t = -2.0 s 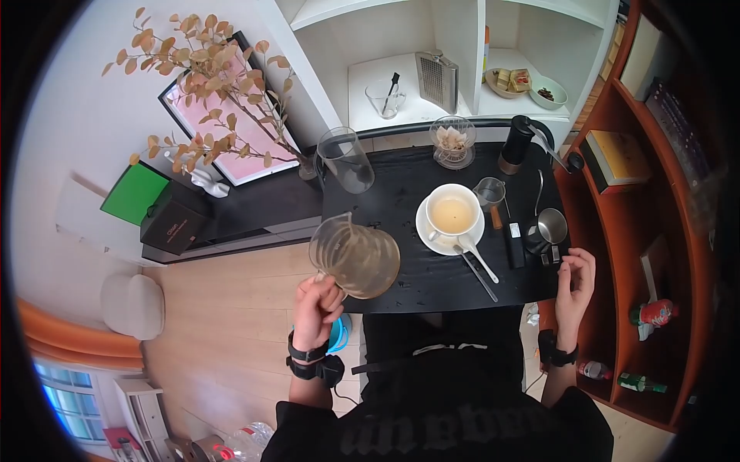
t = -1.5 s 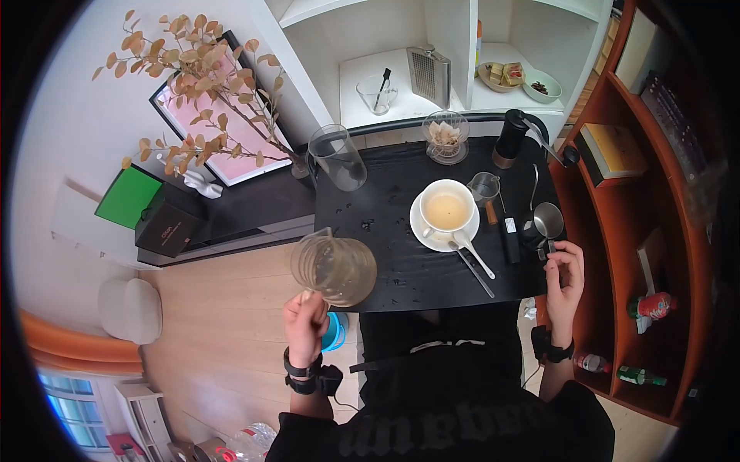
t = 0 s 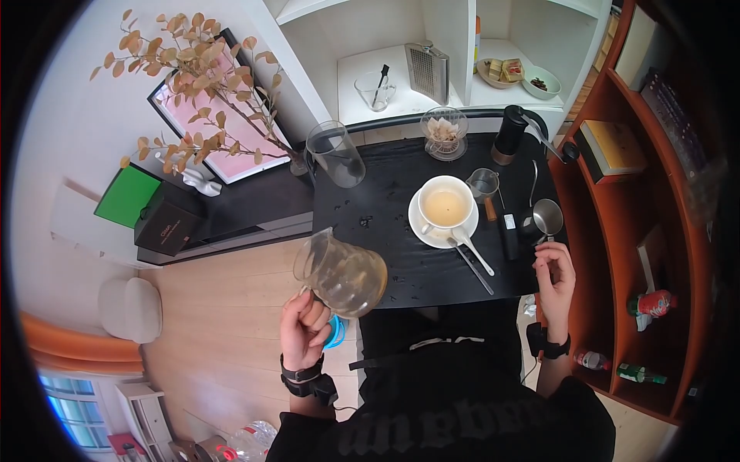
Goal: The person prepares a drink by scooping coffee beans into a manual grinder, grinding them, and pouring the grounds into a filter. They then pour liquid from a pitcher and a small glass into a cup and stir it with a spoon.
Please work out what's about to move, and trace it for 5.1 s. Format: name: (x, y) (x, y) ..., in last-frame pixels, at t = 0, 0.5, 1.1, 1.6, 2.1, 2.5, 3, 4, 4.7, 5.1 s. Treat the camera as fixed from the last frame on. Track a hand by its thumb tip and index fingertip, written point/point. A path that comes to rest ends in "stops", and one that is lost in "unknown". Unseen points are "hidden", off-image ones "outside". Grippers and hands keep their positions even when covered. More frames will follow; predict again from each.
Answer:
glass coffee pitcher: (341, 275) (365, 242) (372, 230) stops
clear dripper with paper filter: (444, 131) (444, 131) (444, 131) (444, 131) (437, 133) (385, 160) (344, 215) (346, 207) stops
grinder lid with crank handle: (539, 133) (539, 133) (539, 133) (539, 133) (539, 133) (539, 133) (539, 133) (539, 133) (539, 133) (518, 114)
left hand: (307, 293)/(302, 316) (356, 261)/(352, 283) (360, 255)/(362, 263) (326, 285)/(323, 287) (339, 299)/(334, 300) (350, 295)/(346, 296) (352, 299)/(348, 300) (353, 262)/(350, 266) (384, 308)/(380, 306) (392, 317)/(386, 314)
right hand: (539, 260)/(537, 256) (535, 261)/(534, 257) (543, 254)/(541, 252) (456, 154)/(451, 128) (448, 150)/(432, 104) (399, 187)/(365, 122) (361, 237)/(317, 187) (548, 249)/(574, 222) (558, 165)/(564, 136) (510, 128)/(518, 96)

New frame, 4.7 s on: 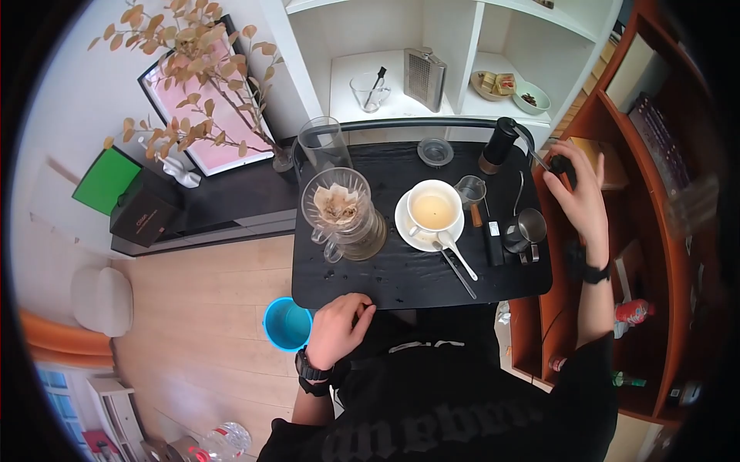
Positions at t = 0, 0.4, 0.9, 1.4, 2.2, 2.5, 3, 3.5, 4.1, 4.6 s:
black coffee grinder body: (498, 146) (496, 147) (496, 144) (528, 182) (418, 293) (416, 324) (389, 325) (386, 303) (417, 330) (397, 327)
grinder lid with crank handle: (528, 144) (510, 126) (512, 119) (583, 159) (458, 244) (469, 290) (446, 292) (444, 291) (461, 318) (450, 306)
left hand: (370, 308)/(367, 306) (378, 317)/(372, 314) (379, 321)/(372, 317) (398, 330)/(392, 310) (436, 327)/(422, 295) (427, 350)/(422, 311) (402, 355)/(403, 308) (411, 315)/(395, 288) (413, 343)/(417, 312) (407, 343)/(404, 312)
right hand: (548, 175)/(556, 149) (502, 138)/(512, 109) (502, 131)/(508, 112) (559, 179)/(553, 134) (501, 334)/(499, 327) (531, 297)/(511, 277) (508, 272)/(494, 248) (538, 283)/(477, 286) (448, 337)/(449, 309) (482, 293)/(488, 277)

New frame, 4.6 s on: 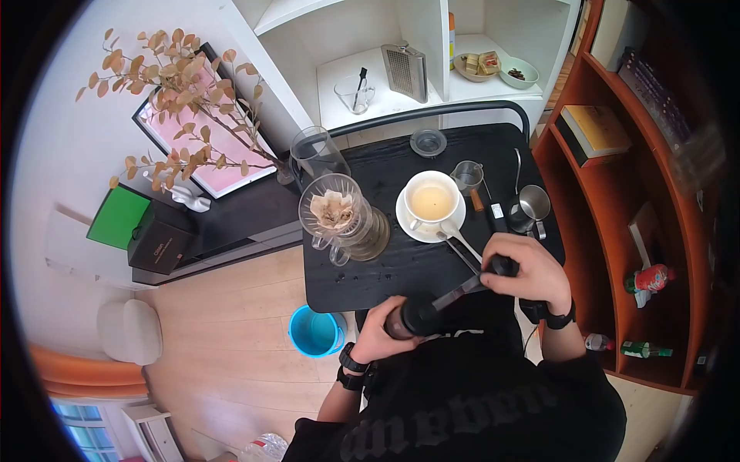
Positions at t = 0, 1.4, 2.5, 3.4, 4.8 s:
black coffee grinder body: (408, 321) (404, 274) (404, 285) (378, 292) (376, 305)
grinder lid with crank handle: (456, 295) (425, 287) (429, 299) (653, 254) (507, 153)
left hand: (419, 337)/(412, 306) (432, 271)/(407, 240) (429, 277)/(397, 251) (381, 305)/(368, 277) (400, 310)/(383, 294)
right hand: (484, 279)/(489, 261) (441, 306)/(427, 304) (441, 318)/(434, 325) (621, 274)/(616, 287) (550, 138)/(544, 130)

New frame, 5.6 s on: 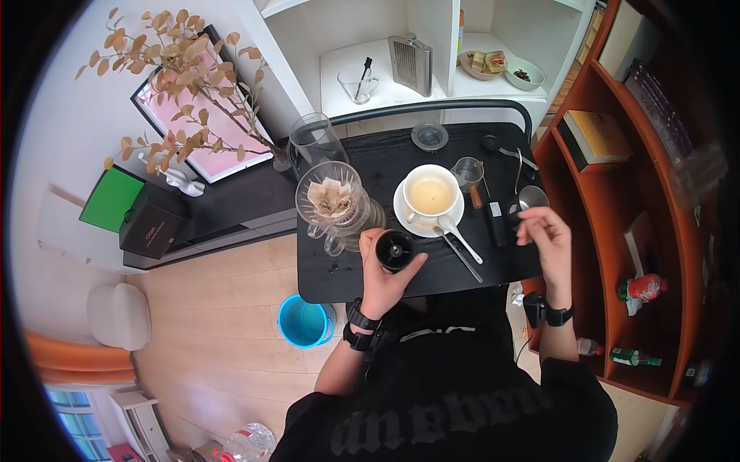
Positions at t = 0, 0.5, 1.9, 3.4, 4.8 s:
glass coffee pitcher: (360, 223) (360, 223) (375, 178) stops
clear dripper with paper filter: (330, 196) (330, 196) (357, 143) stops
tall clear glass jar: (317, 141) (317, 141) (317, 141) (311, 262) (375, 306)
long black scoop spoon: hidden hidden hidden (309, 270) (398, 315)
left hand: (423, 259)/(399, 238) (370, 293)/(338, 259) (353, 198)/(347, 192) (335, 268)/(286, 245) (395, 316)/(371, 284)
right hand: (529, 221)/(521, 215) (515, 233)/(506, 230) (495, 258)/(485, 255) (472, 291)/(462, 290) (422, 316)/(410, 312)

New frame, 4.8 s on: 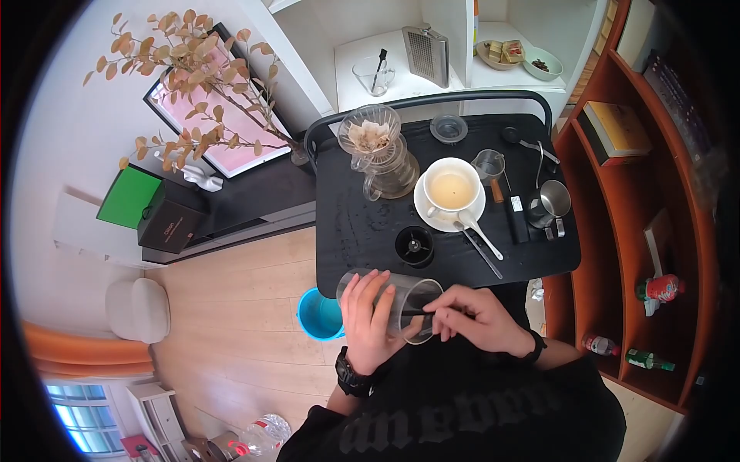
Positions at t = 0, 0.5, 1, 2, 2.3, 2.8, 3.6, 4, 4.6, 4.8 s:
tall clear glass jar: (393, 304) (371, 295) (375, 294) (396, 317) (375, 299) (370, 295) (378, 294) (363, 291) (381, 320) (378, 324)
long black scoop spoon: (416, 313) (454, 235) (448, 253) (438, 323) (429, 297) (450, 254) (451, 259) (456, 249) (477, 292) (425, 341)
left hand: (413, 313)/(390, 282) (398, 309)/(347, 272) (401, 309)/(350, 270) (419, 328)/(403, 298) (400, 314)/(346, 275) (395, 312)/(342, 272) (403, 314)/(354, 272) (398, 311)/(340, 267) (410, 331)/(351, 290) (405, 331)/(351, 294)
right hand: (440, 315)/(429, 310) (532, 256)/(515, 246) (501, 278)/(492, 270) (440, 330)/(429, 321) (497, 275)/(477, 279) (509, 288)/(500, 272) (496, 278)/(487, 270) (506, 272)/(500, 260) (547, 323)/(525, 311) (491, 349)/(482, 344)

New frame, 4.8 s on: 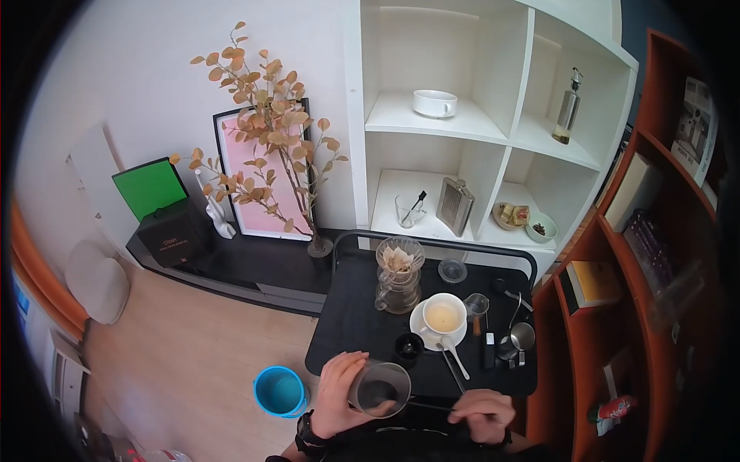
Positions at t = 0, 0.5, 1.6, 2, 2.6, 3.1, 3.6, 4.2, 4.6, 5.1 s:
tall clear glass jar: (378, 388) (370, 384) (363, 373) (366, 385) (392, 396) (376, 379) (374, 374) (376, 379) (389, 396) (367, 372)
long black scoop spoon: (414, 403) (432, 383) (441, 362) (458, 363) (419, 408) (451, 353) (441, 357) (431, 384) (417, 405) (452, 352)
left hand: (392, 402)/(366, 362) (388, 400)/(360, 357) (382, 396)/(349, 349) (386, 405)/(354, 358) (407, 417)/(406, 379) (394, 403)/(366, 354) (394, 399)/(364, 349) (394, 407)/(369, 354) (400, 417)/(397, 372) (386, 400)/(357, 348)
right hand: (461, 414)/(455, 410) (500, 374)/(480, 381) (482, 382)/(469, 378) (512, 392)/(490, 383) (421, 409)/(413, 401) (513, 363)/(490, 362) (476, 380)/(467, 372) (485, 399)/(474, 390) (423, 410)/(415, 404) (503, 363)/(485, 363)

